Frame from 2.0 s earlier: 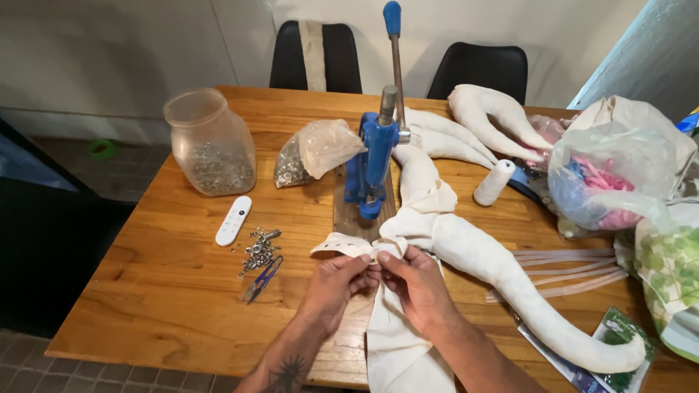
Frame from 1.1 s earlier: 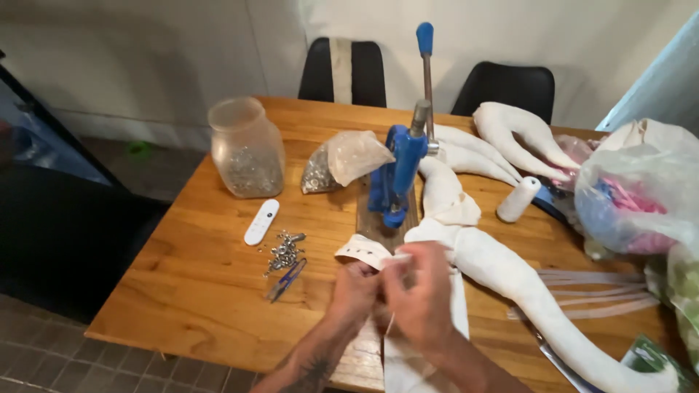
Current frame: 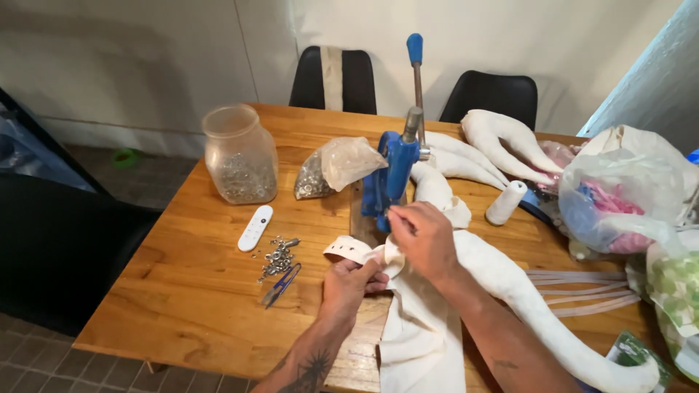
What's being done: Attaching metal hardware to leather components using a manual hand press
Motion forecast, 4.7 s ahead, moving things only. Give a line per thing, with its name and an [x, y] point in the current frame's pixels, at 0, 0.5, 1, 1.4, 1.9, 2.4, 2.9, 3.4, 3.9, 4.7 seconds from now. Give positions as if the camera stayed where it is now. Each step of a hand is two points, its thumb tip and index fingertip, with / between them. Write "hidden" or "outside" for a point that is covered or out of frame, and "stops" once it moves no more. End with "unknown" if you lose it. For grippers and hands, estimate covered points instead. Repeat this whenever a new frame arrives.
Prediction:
white fabric hood with stuffed horns: [424, 286] [424, 271] [425, 273] [423, 266] [426, 278] [430, 251] [437, 258] [436, 266] [439, 260] [461, 261]
left hand: [380, 258]/[382, 267] [383, 256]/[381, 267] [383, 257]/[383, 266] [380, 255]/[380, 265] [367, 237]/[373, 241] [391, 261]/[392, 257] [413, 278]/[416, 277] [419, 284]/[424, 274] [429, 293]/[439, 286] [399, 285]/[398, 278]
right hand: [390, 215]/[390, 210] [392, 202]/[391, 207] [394, 206]/[388, 206] [402, 207]/[400, 206] [394, 253]/[398, 251] [434, 303]/[436, 285] [460, 291]/[451, 275] [453, 263]/[421, 249] [447, 243]/[445, 244] [464, 208]/[486, 199]

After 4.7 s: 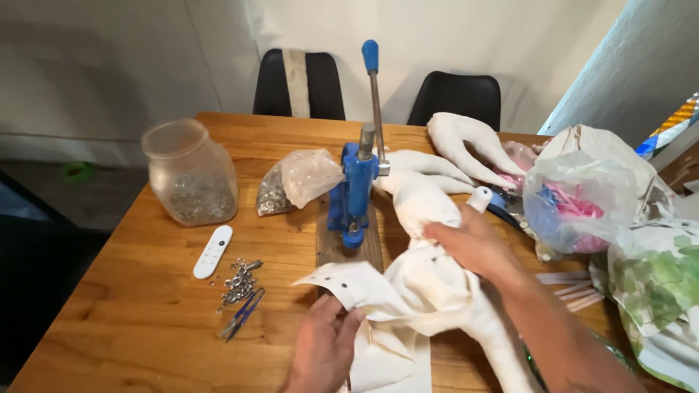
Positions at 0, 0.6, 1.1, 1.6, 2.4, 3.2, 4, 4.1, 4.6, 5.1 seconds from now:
white fabric hood with stuffed horns: [426, 284] outside outside [292, 364] [306, 345] [302, 330] [308, 328] [315, 329] [276, 287] [300, 307]
left hand: [363, 313]/[364, 304] [280, 284]/[307, 278] [408, 377]/[425, 357] [350, 276]/[346, 293] [356, 285]/[338, 281] [361, 260]/[351, 264] [271, 351]/[242, 330] [252, 359]/[232, 360] [247, 230]/[238, 237] [333, 246]/[334, 224]

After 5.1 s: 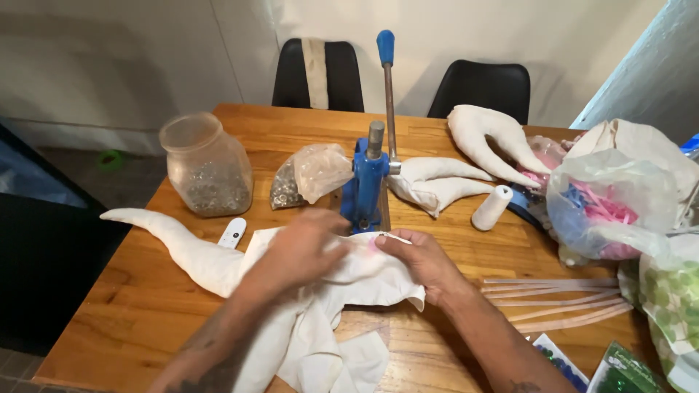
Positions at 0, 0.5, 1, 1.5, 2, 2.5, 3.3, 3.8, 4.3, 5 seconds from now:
white fabric hood with stuffed horns: [306, 306] [304, 296] [305, 290] [309, 286] stops
left hand: [340, 246]/[342, 223] [354, 235]/[355, 233] [356, 222]/[356, 220] [357, 219]/[361, 213] [359, 221]/[361, 215] stops
right hand: [371, 242]/[374, 244] [368, 231]/[372, 232] [375, 225]/[376, 226] [376, 221]/[374, 224] [375, 220]/[372, 221] [377, 221]/[373, 221] [372, 224]/[371, 227] [375, 223]/[373, 225] stops

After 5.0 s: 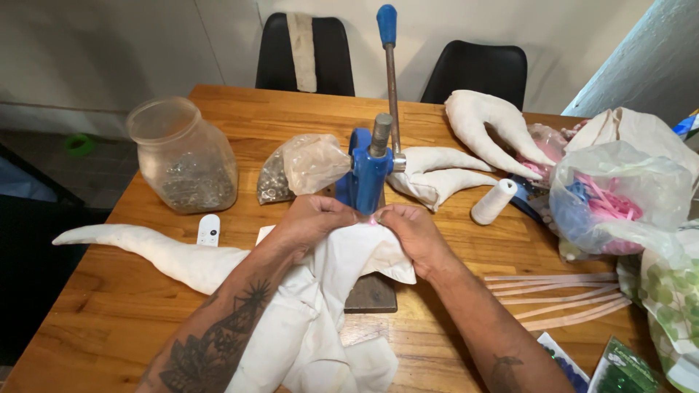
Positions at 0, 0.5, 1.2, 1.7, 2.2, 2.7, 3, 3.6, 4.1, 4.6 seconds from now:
right hand: [378, 217]/[373, 217] [378, 219]/[374, 217] [376, 222]/[374, 221] [375, 219]/[373, 218] [375, 220]/[372, 220] [373, 212]/[369, 219] [375, 206]/[373, 215] [372, 220]/[374, 219] [371, 223]/[373, 219] [374, 204]/[379, 186]

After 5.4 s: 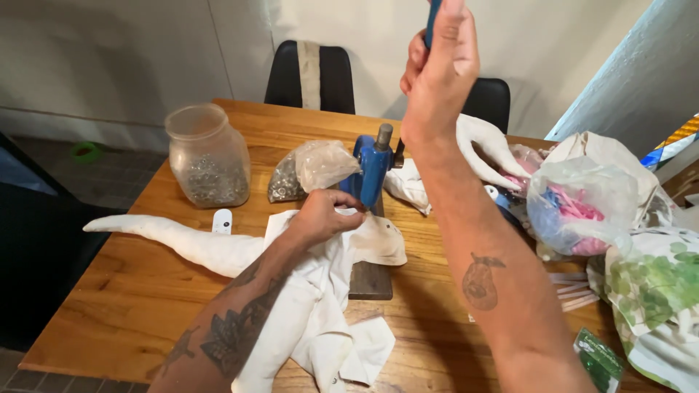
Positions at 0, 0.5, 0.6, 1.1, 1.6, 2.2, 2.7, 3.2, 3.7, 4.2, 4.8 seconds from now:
white fabric hood with stuffed horns: [308, 284] [310, 285] [309, 286] [312, 281] [310, 278] [309, 278] [310, 283] [307, 291] [307, 311] [314, 318] [313, 316]
blue-handled hand press lever: [426, 49] [441, 86] [440, 94] [457, 125] [446, 111] [392, 83] stops
left hand: [364, 217]/[362, 211] [364, 220]/[363, 214] [363, 219]/[361, 210] [362, 215]/[360, 215] [361, 211]/[358, 213] [360, 211]/[359, 207] [355, 213]/[357, 211] [363, 239]/[362, 231] [356, 275]/[358, 267] [357, 278]/[363, 271] [351, 276]/[358, 271]
right hand: [454, 11]/[428, 15] [494, 34]/[430, 85] [485, 24]/[425, 69] [486, 100]/[445, 123] [474, 61]/[443, 95] [392, 92]/[381, 90] [362, 222]/[363, 210] [367, 241]/[369, 232] [368, 274]/[370, 266] [370, 279]/[371, 276] [394, 257]/[394, 246]

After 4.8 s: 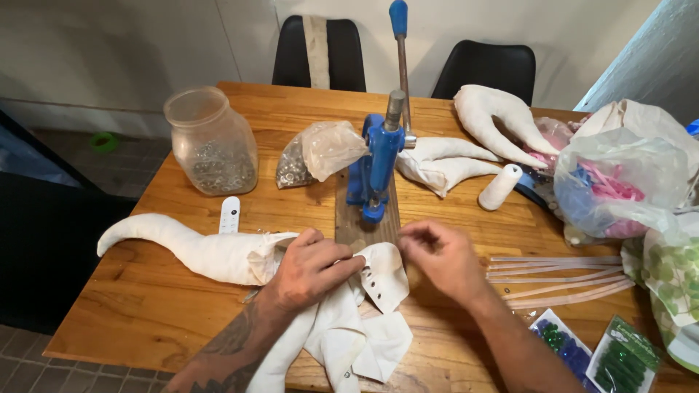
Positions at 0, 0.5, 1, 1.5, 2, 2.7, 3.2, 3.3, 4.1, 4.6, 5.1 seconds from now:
white fabric hood with stuffed horns: [317, 311] [317, 309] [323, 315] [325, 303] [279, 308] [146, 357] [251, 362] [256, 363] [224, 316] [218, 314] [223, 313]
blue thread snips: hidden hidden hidden hidden hidden [258, 286] [289, 278] [296, 276] [355, 260] [344, 268] [339, 272]
left hand: [356, 269]/[364, 263] [362, 261]/[365, 258] [366, 267]/[360, 260] [335, 243]/[332, 241] [186, 227]/[182, 233] outside [308, 264]/[314, 266] [303, 265]/[311, 265] [313, 270]/[301, 244] [307, 268]/[302, 241] [310, 267]/[310, 244]
right hand: [404, 245]/[404, 233] [430, 235]/[432, 221] [426, 250]/[428, 255] [445, 360]/[446, 357] [414, 369]/[418, 346] [304, 360]/[294, 371] [288, 297]/[292, 290] [307, 292]/[304, 285] [358, 270]/[363, 263] [346, 275]/[336, 244] [342, 282]/[340, 261]

